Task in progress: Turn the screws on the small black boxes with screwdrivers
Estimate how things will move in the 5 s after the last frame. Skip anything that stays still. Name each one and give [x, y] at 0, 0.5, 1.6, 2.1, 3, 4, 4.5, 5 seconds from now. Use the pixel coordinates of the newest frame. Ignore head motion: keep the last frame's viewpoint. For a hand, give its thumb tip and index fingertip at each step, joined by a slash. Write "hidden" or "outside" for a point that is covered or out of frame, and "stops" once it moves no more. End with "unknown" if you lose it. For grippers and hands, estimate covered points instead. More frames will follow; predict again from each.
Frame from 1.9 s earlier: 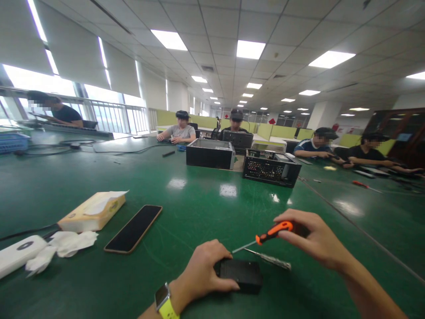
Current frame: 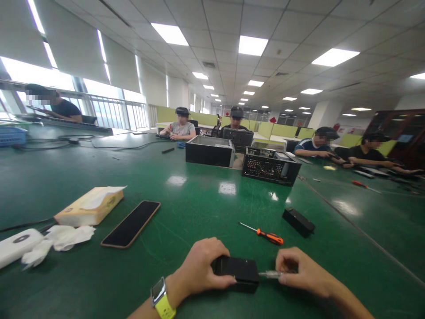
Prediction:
clear-handled tester screwdriver: [270, 274] [264, 276] [271, 261] stops
small black box: [236, 272] [237, 269] [238, 271] [238, 272] [242, 271] [310, 240] [332, 230] [332, 230]
small black box: [298, 222] [298, 222] [298, 222] [298, 222] [298, 222] [298, 222] [301, 224] [253, 251]
left hand: [236, 284]/[229, 263] [234, 285]/[231, 262] [235, 288]/[234, 259] [236, 290]/[234, 263] [229, 282]/[229, 261] [226, 253]/[228, 243] [226, 255]/[228, 245] [231, 267]/[229, 230]
right hand: [279, 279]/[283, 278] [268, 282]/[274, 283] [252, 290]/[247, 262] [249, 294]/[244, 262] [254, 287]/[249, 261] unknown

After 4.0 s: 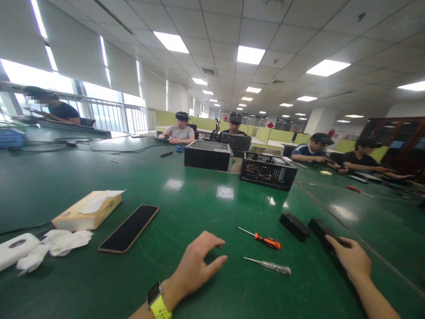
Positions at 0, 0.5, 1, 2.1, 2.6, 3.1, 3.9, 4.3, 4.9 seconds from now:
orange and black screwdriver: [260, 238] [260, 238] [260, 238] [269, 234] [275, 247] [277, 248] [277, 254] [264, 244] [261, 239]
small black box: [305, 246] [329, 235] stops
small black box: [295, 226] [296, 227] [250, 253] [233, 275] [234, 274] [233, 274] [232, 276] [230, 277] [233, 275]
left hand: [224, 257]/[226, 247] [224, 259]/[226, 250] [229, 271]/[228, 234] [229, 281]/[230, 264] stops

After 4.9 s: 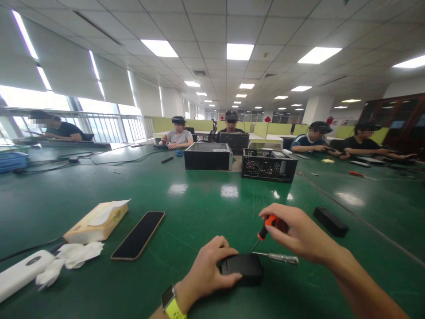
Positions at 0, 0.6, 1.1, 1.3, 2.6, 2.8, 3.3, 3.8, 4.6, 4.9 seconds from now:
orange and black screwdriver: [264, 231] [264, 230] [264, 229] [271, 235] [273, 235] [274, 236] [269, 239] [265, 243] [264, 244] [263, 247]
right hand: [271, 228]/[260, 220] [267, 226]/[259, 215] [268, 225]/[258, 211] [270, 229]/[265, 217] [277, 229]/[289, 233] [277, 229]/[288, 232] [272, 228]/[287, 235] [266, 230]/[281, 236] [267, 233]/[281, 238] [269, 245]/[275, 242]

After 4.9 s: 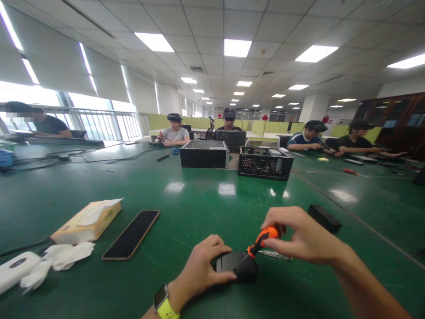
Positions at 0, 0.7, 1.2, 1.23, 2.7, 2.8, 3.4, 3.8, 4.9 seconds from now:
orange and black screwdriver: [256, 246] [257, 240] [260, 231] [260, 231] [259, 235] stops
clear-handled tester screwdriver: [272, 254] [272, 254] [272, 254] [272, 254] [280, 256] [280, 256] [280, 255] [278, 254] [261, 264]
left hand: [237, 280]/[234, 253] [238, 281]/[234, 257] [236, 278]/[234, 258] [236, 278]/[234, 258] [234, 277]/[233, 258] [234, 276]/[233, 258] [234, 276]/[233, 258] [234, 277]/[233, 259] [233, 270]/[232, 256]
right hand: [263, 243]/[269, 240] [266, 230]/[266, 225] [271, 236]/[271, 235] [270, 236]/[270, 235] [280, 259]/[283, 260] [280, 259]/[283, 260] [282, 258]/[285, 258] [279, 258]/[282, 259] [261, 269]/[261, 268]

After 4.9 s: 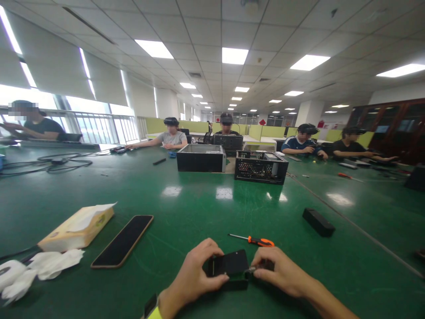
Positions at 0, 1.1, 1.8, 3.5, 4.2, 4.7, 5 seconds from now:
clear-handled tester screwdriver: [252, 269] [258, 263] [302, 217] [299, 218] [320, 218] [326, 223] [323, 215]
small black box: [319, 222] [319, 222] [319, 222] [319, 222] [312, 217] [316, 221] [306, 210]
small black box: [229, 267] [237, 261] [296, 217] [295, 219] stops
left hand: [226, 277]/[224, 262] [223, 263]/[221, 247] [217, 251]/[218, 251] unknown
right hand: [255, 274]/[254, 274] [244, 272]/[242, 252] [298, 217]/[307, 218] [295, 215]/[307, 216] [312, 213]/[319, 218] [317, 224]/[329, 225] [307, 216]/[317, 214]

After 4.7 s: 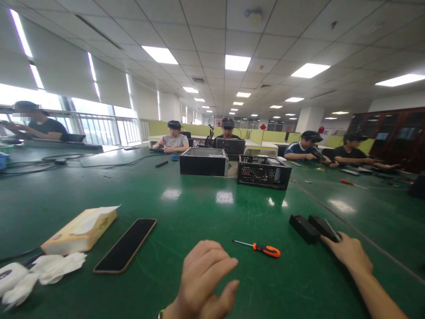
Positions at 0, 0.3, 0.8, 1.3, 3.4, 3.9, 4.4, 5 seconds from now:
orange and black screwdriver: [258, 247] [258, 247] [258, 247] [258, 247] [264, 238] [275, 246] [281, 248] [282, 249]
clear-handled tester screwdriver: [332, 230] [329, 222] [266, 276] [270, 267] [270, 260] stops
small black box: [323, 229] [314, 217] [243, 282] [242, 283] stops
left hand: [234, 286]/[235, 275] [230, 258]/[227, 265] [244, 297]/[240, 272] [239, 293]/[242, 271] unknown
right hand: [323, 231]/[335, 233] [313, 223]/[323, 221] [257, 303]/[249, 275] [263, 275]/[260, 272] [272, 236]/[272, 239] [287, 230]/[283, 235] [290, 232]/[288, 236] [291, 234]/[289, 237]

